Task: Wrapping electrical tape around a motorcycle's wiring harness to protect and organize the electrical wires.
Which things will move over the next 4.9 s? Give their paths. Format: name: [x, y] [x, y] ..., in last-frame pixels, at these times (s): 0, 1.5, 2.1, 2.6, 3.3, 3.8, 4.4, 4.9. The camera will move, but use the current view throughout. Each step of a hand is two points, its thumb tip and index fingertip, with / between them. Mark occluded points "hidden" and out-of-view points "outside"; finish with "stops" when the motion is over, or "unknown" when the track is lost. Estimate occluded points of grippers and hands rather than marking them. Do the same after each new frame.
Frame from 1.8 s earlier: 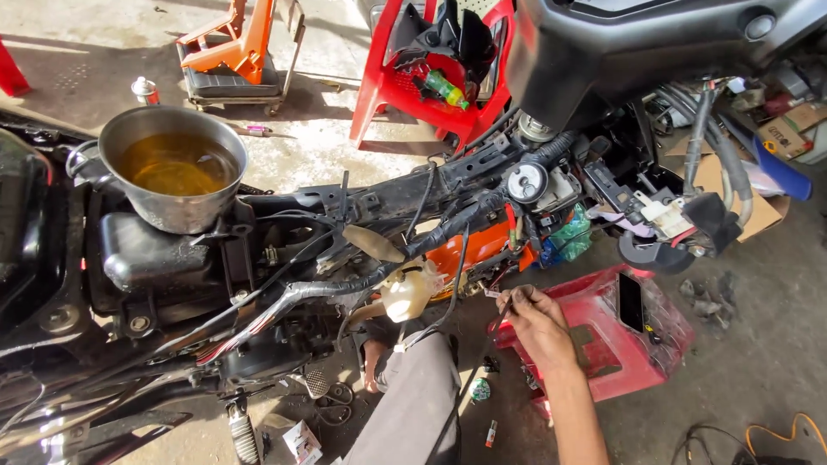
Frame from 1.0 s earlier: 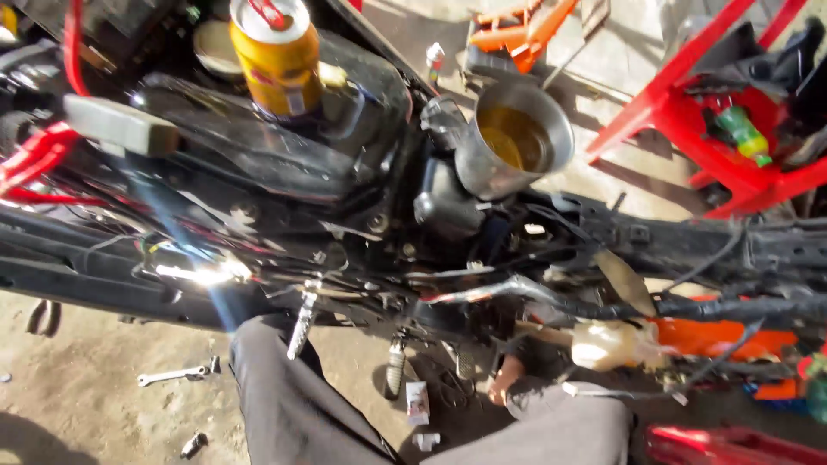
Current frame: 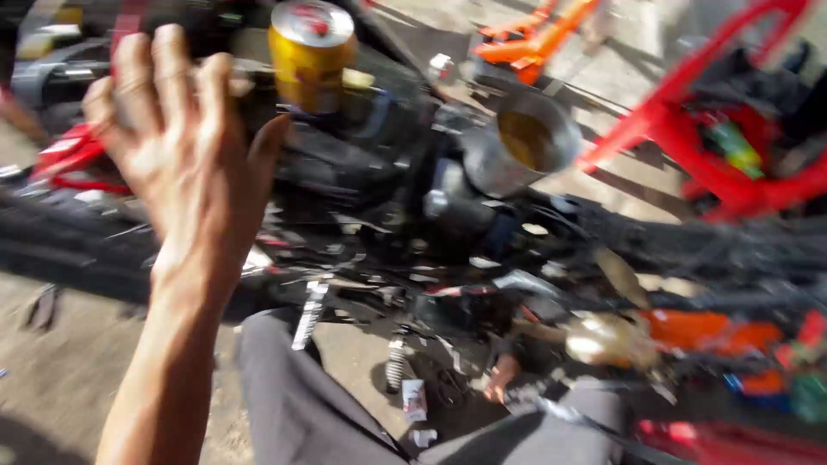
small black electrical tape roll: hidden hidden hidden hidden [515, 316] [511, 311] [502, 300] hidden
thin black cable: hidden [504, 269] [507, 269] [505, 266] [503, 272] [503, 271] [471, 272] [471, 272]
left hand: [296, 133]/[243, 86] [530, 301]/[536, 304] [535, 305]/[536, 306] [530, 304]/[532, 310] [528, 301]/[531, 314] [508, 316]/[515, 323] [499, 308]/[501, 328] [553, 262]/[538, 273]

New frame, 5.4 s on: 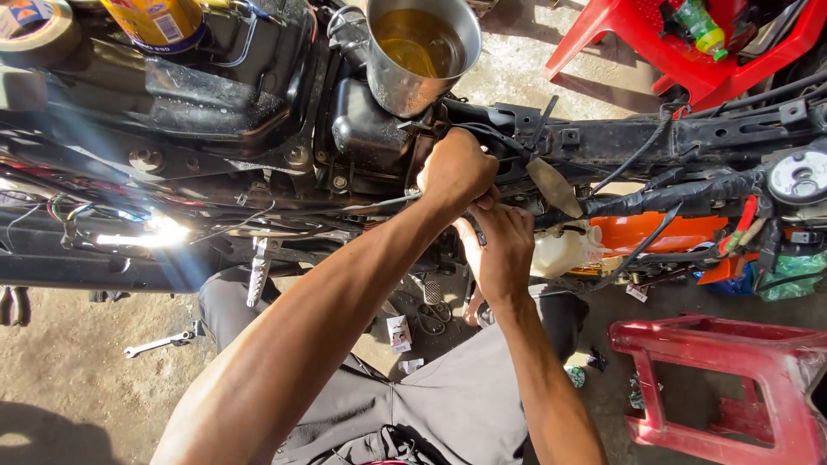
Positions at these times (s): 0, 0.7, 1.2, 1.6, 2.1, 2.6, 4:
tape-wrapped wiring harness: [491, 214] [495, 210] [497, 217] [463, 209] [478, 211] stops
left hand: [495, 170]/[488, 178] [519, 152]/[496, 168] [542, 125]/[557, 125] [700, 172]/[702, 81] [474, 237]/[481, 215] [471, 242]/[475, 229] [442, 244]/[448, 239]
right hand: [458, 218]/[466, 208] [465, 227]/[464, 205] [475, 219]/[480, 215] [478, 229]/[487, 222] [474, 250]/[482, 234] [483, 239]/[495, 233] [440, 270]/[436, 268]

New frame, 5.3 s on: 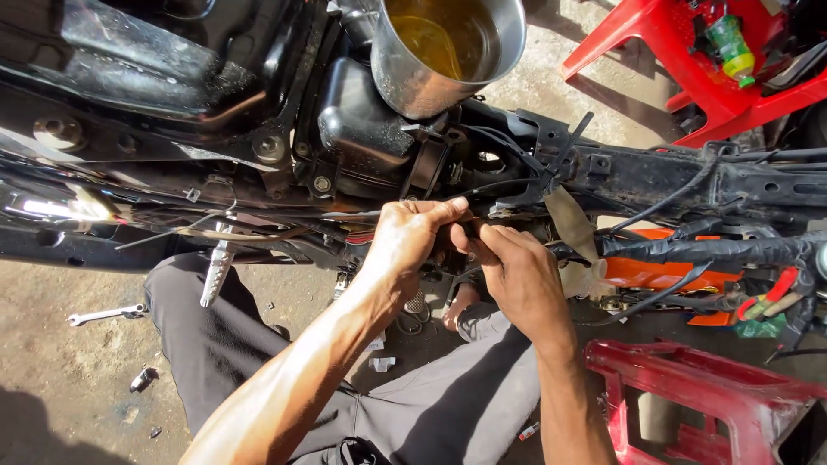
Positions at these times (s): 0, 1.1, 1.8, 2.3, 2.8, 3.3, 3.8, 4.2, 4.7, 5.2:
tape-wrapped wiring harness: [476, 229] [496, 240] [499, 231] [480, 232] [478, 232] [461, 245] [466, 244] [464, 245] [467, 235] [477, 233]
small black electrical tape roll: [461, 212] [447, 201] [418, 180] [389, 258] [389, 275] [423, 230] [429, 230] [440, 219] [481, 203] [411, 221]
left hand: [469, 205]/[471, 222] [440, 187]/[464, 197] [427, 173]/[444, 188] [394, 269]/[412, 298] [401, 292]/[412, 318] [427, 257]/[430, 240] [427, 269]/[406, 240] [447, 299]/[459, 281] [417, 255]/[424, 238] [428, 254]/[439, 235]
right hand: [473, 245]/[474, 247] [483, 251]/[484, 252] [472, 228]/[469, 226] [450, 226]/[451, 211] [453, 219]/[446, 200] [444, 216]/[447, 178] [455, 211]/[456, 186] [454, 207]/[446, 197] [485, 188]/[487, 179] [460, 213]/[456, 171]

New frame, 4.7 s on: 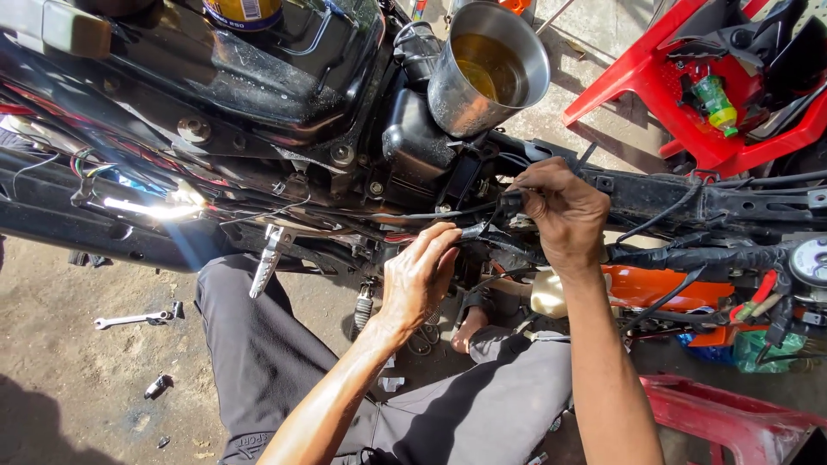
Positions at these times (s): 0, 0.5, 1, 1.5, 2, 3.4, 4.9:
tape-wrapped wiring harness: [494, 236] [500, 239] [491, 236] [498, 238] [502, 247] [481, 246] [470, 245]
small black electrical tape roll: [512, 203] [446, 224] [446, 193] [506, 183] [499, 167] [455, 211] hidden
left hand: [453, 250]/[460, 234] [459, 253]/[470, 236] [453, 253]/[463, 234] [468, 252]/[476, 236] [459, 257]/[479, 234] [456, 259]/[474, 225] [457, 249]/[462, 241]
right hand: [516, 190]/[517, 183] [494, 210]/[491, 177] [470, 226]/[465, 206] [501, 176]/[491, 171] [478, 164]/[467, 174] [461, 197]/[460, 212] [398, 212]/[399, 226]

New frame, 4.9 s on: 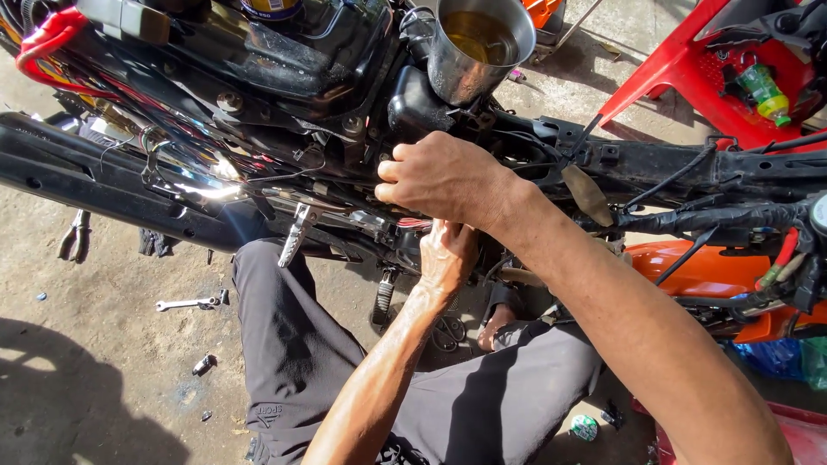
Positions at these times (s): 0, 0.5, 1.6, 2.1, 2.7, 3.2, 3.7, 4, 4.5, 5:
tape-wrapped wiring harness: [481, 226] [481, 233] [519, 208] [512, 205] [510, 214] [514, 226] [519, 221] [514, 219] [515, 225] [508, 211]
small black electrical tape roll: hidden hidden [482, 213] [475, 207] hidden hidden hidden hidden [500, 193] [472, 194]
left hand: [468, 231]/[473, 223] [473, 228]/[468, 231] [478, 201]/[479, 212] [474, 197]/[470, 208] [464, 215]/[470, 195] [519, 197]/[505, 193] [527, 191]/[516, 195] [525, 185]/[523, 192] [524, 192]/[519, 200] [482, 164]/[485, 166]
right hand: [398, 178]/[399, 191] [407, 190]/[405, 199] [467, 208]/[482, 209] [498, 216]/[497, 210] [512, 218]/[514, 214] [506, 218]/[510, 221] [502, 226]/[506, 225] [485, 212]/[485, 221] [490, 223]/[501, 207] [511, 210]/[500, 215]

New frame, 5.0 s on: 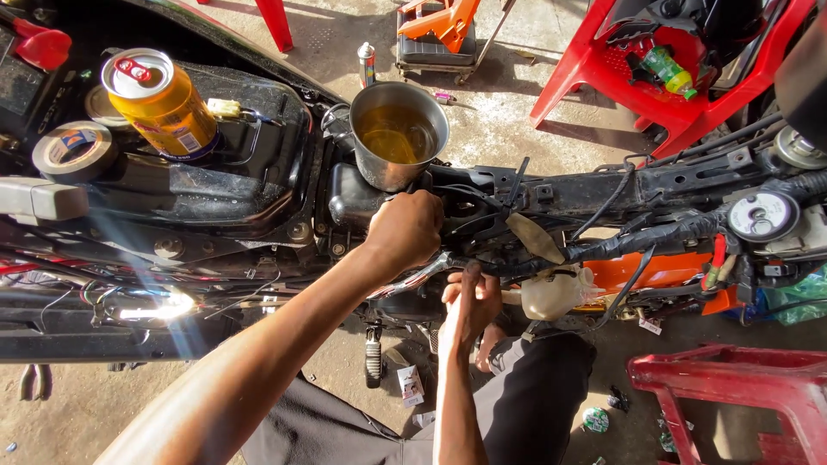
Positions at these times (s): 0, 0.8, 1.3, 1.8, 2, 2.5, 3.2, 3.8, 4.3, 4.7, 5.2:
tape-wrapped wiring harness: [470, 265] [462, 267] [459, 266] [460, 265] [462, 262] [461, 262] [460, 267] [490, 276] [486, 278] [478, 274] [468, 269]
small black electrical tape roll: [432, 267] [396, 270] [397, 282] [410, 276] [416, 274] [429, 269] [428, 275] hidden hidden hidden [432, 276]
left hand: [434, 231]/[438, 231] [376, 281]/[393, 268] [384, 288]/[400, 279] [405, 296]/[393, 297] [402, 286]/[394, 297] [432, 283]/[433, 264] [418, 287]/[425, 262] [453, 249]/[451, 253] [466, 243]/[456, 254] [433, 270]/[424, 273] [423, 294]/[422, 296]
right hand: [472, 264]/[464, 268] [477, 261]/[470, 269] [434, 294]/[434, 284] [416, 281]/[425, 283] [423, 274]/[429, 277] [453, 273]/[450, 273] [457, 271]/[471, 264] [448, 277]/[444, 278] [449, 277]/[443, 288] [448, 288]/[441, 303] [459, 266]/[448, 290]

